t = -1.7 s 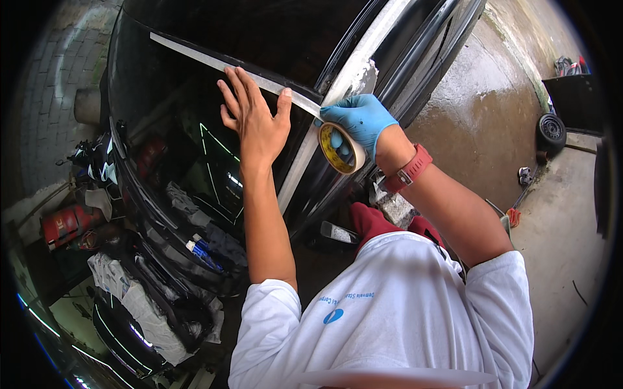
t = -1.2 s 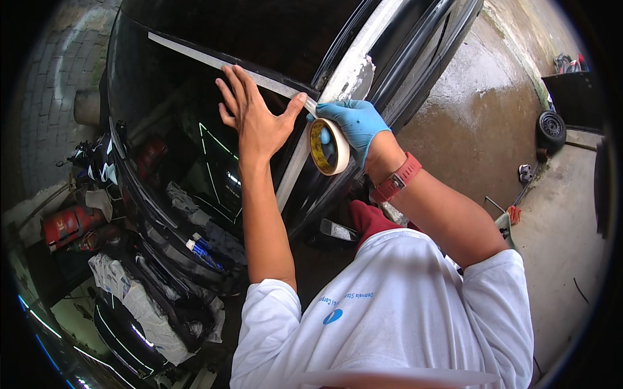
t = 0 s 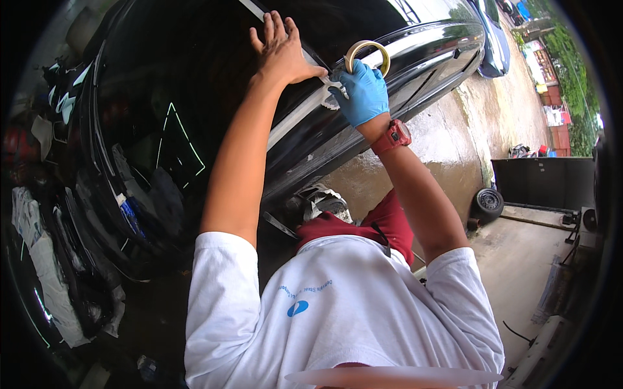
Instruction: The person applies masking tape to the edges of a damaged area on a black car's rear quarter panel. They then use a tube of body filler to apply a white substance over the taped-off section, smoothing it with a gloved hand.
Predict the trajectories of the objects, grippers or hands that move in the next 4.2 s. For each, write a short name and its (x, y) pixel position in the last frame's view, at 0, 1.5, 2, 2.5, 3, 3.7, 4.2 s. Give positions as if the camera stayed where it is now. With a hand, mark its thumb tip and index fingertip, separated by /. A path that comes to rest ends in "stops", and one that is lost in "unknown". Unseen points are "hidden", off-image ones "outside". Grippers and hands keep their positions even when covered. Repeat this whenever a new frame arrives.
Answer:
roll of masking tape: (367, 59) (385, 89) (305, 172) (314, 151) hidden hidden hidden
left hand: (319, 71)/(286, 17) (322, 82)/(273, 26) (306, 180)/(297, 165) (239, 180)/(239, 181) (211, 183)/(210, 189) (212, 184)/(210, 193) (210, 187)/(210, 195)
right hand: (334, 88)/(338, 77) (376, 97)/(370, 82) (317, 194)/(296, 142) (324, 157)/(305, 141) (330, 60)/(327, 57) (325, 61)/(326, 57) (322, 57)/(325, 53)

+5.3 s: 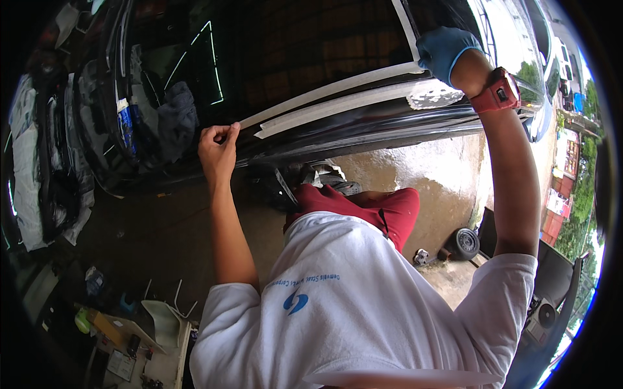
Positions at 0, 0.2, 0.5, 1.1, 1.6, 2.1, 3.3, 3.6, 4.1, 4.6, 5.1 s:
roll of masking tape: hidden hidden hidden hidden hidden hidden hidden (418, 63) (437, 65) (457, 67) (477, 71)
left hand: (236, 124)/(230, 133) (235, 125)/(230, 133) (231, 124)/(228, 134) (234, 123)/(230, 131) (233, 122)/(229, 131) (236, 123)/(226, 121) (406, 116)/(402, 88) (417, 115)/(415, 89) (416, 114)/(417, 89) (420, 114)/(424, 89) (416, 99)/(425, 77)
right hand: (425, 58)/(429, 54) (424, 55)/(428, 50) (423, 50)/(427, 49) (422, 59)/(426, 55) (423, 53)/(425, 49) (420, 56)/(422, 50) (424, 68)/(420, 64) (423, 67)/(421, 62) (435, 64)/(434, 61) (432, 70)/(430, 66) (467, 64)/(478, 48)

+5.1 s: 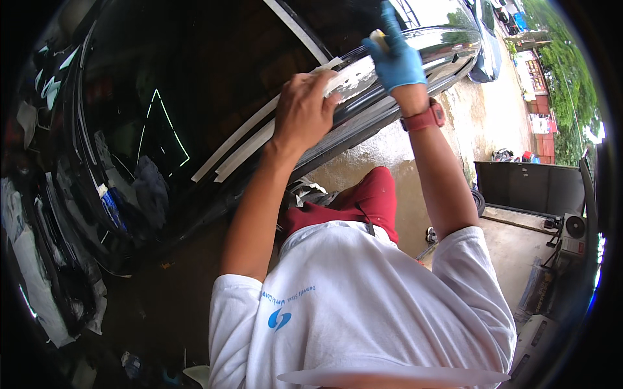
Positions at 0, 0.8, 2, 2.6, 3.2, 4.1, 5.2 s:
roll of masking tape: (380, 42) (330, 21) (434, 135) (420, 158) (409, 169) (353, 91) (360, 67)
left hand: (335, 95)/(333, 72) (329, 70)/(280, 25) (315, 52)/(258, 13) (322, 66)/(277, 6) (296, 85)/(243, 32) (332, 81)/(329, 77) outside
right hand: (367, 41)/(373, 21) (332, 55)/(320, 53) (416, 136)/(424, 125) (408, 160)/(413, 150) (405, 173)/(410, 156) (346, 106)/(355, 57) (347, 89)/(337, 56)

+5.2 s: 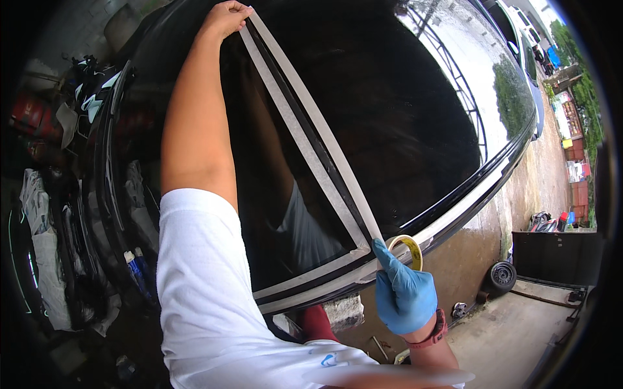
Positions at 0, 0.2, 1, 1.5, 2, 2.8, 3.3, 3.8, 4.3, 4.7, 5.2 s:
roll of masking tape: (404, 255) (402, 253) (408, 256) (402, 259) (400, 257) (397, 267) (409, 258) (408, 253) (410, 257) (410, 250) (413, 249)
left hand: (249, 10)/(245, 14) (248, 11)/(244, 14) (271, 32)/(258, 24) (271, 30)/(259, 29) (265, 42)/(262, 26) (254, 28)/(255, 25) (269, 41)/(261, 30) (278, 51)/(262, 27) (305, 97)/(274, 52) (308, 94)/(275, 49) (329, 132)/(289, 71)
right hand: (382, 278)/(379, 241) (381, 276)/(376, 241) (393, 276)/(385, 242) (377, 274)/(370, 243) (379, 267)/(369, 239) (379, 280)/(372, 253) (392, 271)/(383, 244) (387, 266)/(379, 239) (398, 274)/(387, 244) (388, 262)/(377, 237) (398, 262)/(388, 239)

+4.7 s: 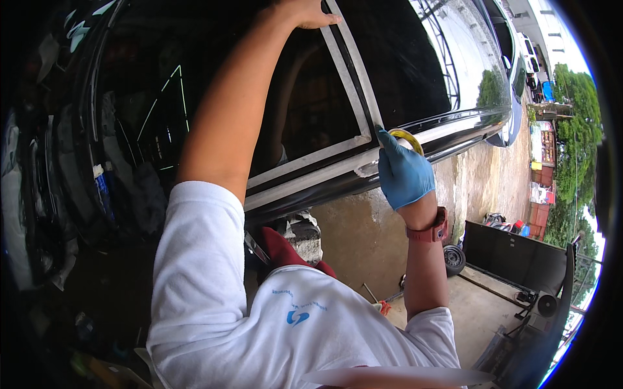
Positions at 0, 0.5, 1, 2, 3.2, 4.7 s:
roll of masking tape: (406, 145) (411, 139) (408, 143) (402, 155) (397, 166) hidden
left hand: (337, 18)/outside (347, 48)/outside unknown
right hand: (386, 155)/(379, 129) (398, 151)/(391, 128) (389, 150)/(382, 127) (394, 156)/(394, 157) (392, 176)/(397, 164) (411, 121)/(412, 108)

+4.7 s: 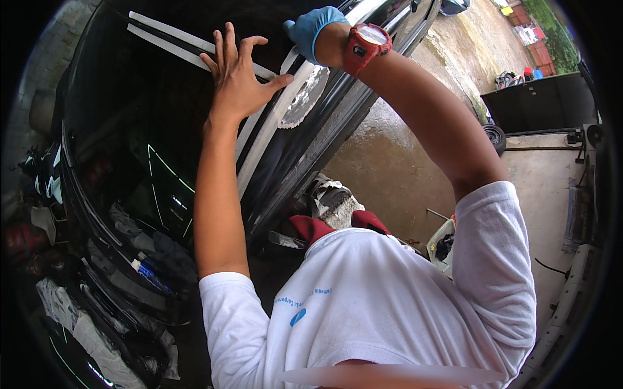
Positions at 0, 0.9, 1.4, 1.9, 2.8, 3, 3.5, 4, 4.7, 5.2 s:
roll of masking tape: hidden hidden hidden hidden (277, 46) (306, 53) (303, 62) (303, 70) (301, 72) hidden
left hand: (284, 74)/(262, 38) (296, 62)/(255, 10) (311, 38)/outside unknown
right hand: (310, 46)/(303, 35) (357, 1)/outside (351, 3)/(350, 3) outside (261, 46)/(254, 22) (295, 68)/(259, 48) (276, 82)/(263, 64) (299, 75)/(299, 64) (301, 78)/(305, 69) (299, 58)/(292, 48)

